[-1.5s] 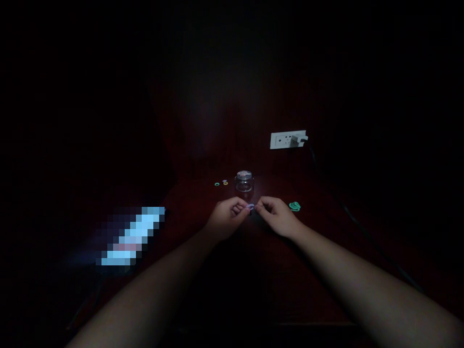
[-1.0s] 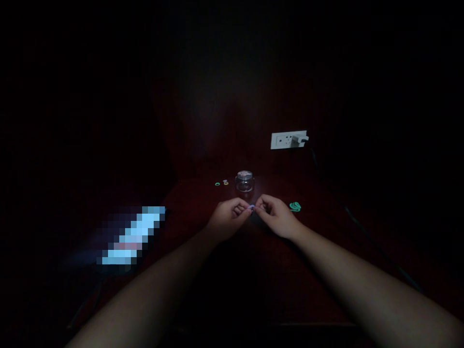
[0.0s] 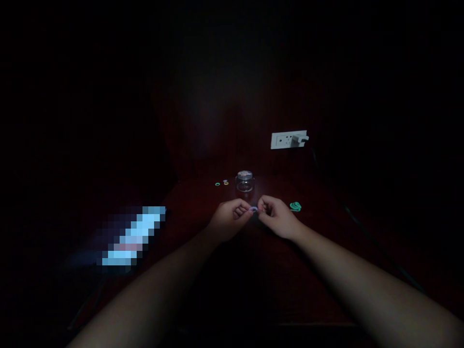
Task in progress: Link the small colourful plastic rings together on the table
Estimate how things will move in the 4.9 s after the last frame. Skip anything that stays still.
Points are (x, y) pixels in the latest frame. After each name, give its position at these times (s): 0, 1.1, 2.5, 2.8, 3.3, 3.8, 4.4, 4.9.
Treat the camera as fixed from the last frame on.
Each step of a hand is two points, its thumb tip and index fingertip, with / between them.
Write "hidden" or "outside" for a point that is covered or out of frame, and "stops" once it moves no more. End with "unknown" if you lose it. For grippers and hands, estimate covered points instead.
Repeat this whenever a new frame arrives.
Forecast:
small purple plastic rings: (254, 209) (253, 207) (252, 211) (251, 212) (252, 217) stops
left hand: (253, 212)/(253, 213) (252, 212)/(254, 210) (253, 217)/(249, 225) (253, 216)/(248, 226) (254, 216)/(252, 227) (251, 219)/(249, 227) (252, 216)/(252, 227) (254, 218)/(254, 229)
right hand: (258, 213)/(261, 214) (255, 212)/(258, 214) (253, 214)/(257, 222) (252, 214)/(257, 223) (252, 219)/(253, 227) stops

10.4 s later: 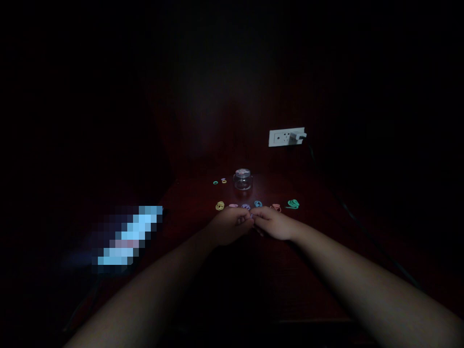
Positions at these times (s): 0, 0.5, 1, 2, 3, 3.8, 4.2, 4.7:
left hand: (254, 221)/(249, 230) (253, 219)/(249, 227) (247, 212)/(244, 222) (250, 215)/(247, 224) (248, 217)/(246, 226) (251, 222)/(246, 229) stops
right hand: (250, 218)/(251, 229) (250, 215)/(251, 224) (251, 213)/(252, 214) (253, 221)/(256, 220) stops

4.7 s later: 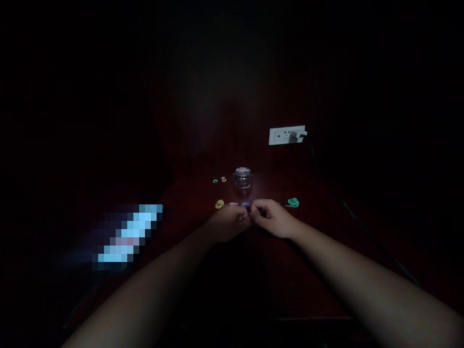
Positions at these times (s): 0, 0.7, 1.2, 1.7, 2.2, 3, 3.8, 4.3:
left hand: (251, 221)/(244, 228) (247, 224)/(251, 228) (249, 219)/(245, 227) (249, 211)/(245, 220) (247, 212)/(247, 214) (248, 218)/(248, 221) (250, 225)/(251, 227) (251, 226)/(252, 227)

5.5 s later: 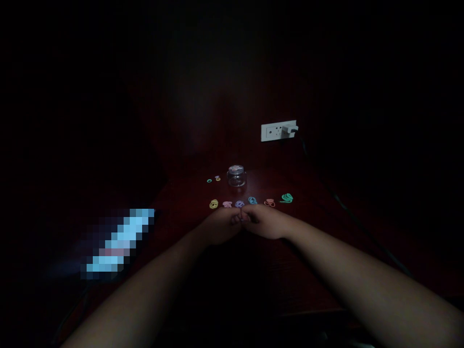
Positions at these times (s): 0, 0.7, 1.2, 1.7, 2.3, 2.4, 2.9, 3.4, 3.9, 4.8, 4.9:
small purple plastic rings: (241, 219) (242, 208) stops
left hand: (244, 225)/(249, 227) (240, 210)/(239, 212) stops
right hand: (246, 225)/(249, 225) (245, 209)/(249, 211) (248, 207)/(250, 210) (248, 209)/(249, 211) (248, 209)/(249, 210) (249, 208)/(250, 210) (247, 207)/(247, 211) stops

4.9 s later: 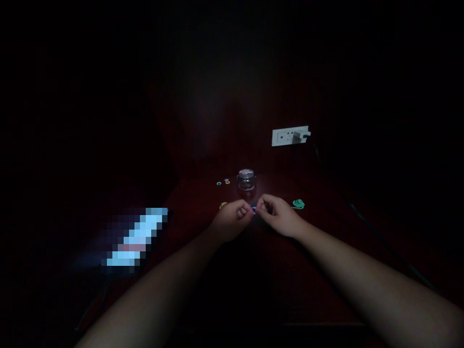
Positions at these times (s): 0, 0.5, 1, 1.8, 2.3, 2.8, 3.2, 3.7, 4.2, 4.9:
left hand: (254, 214)/(251, 217) (252, 213)/(251, 216) (252, 213)/(250, 216) (253, 213)/(250, 217) (254, 214)/(252, 215) (253, 213)/(254, 211) stops

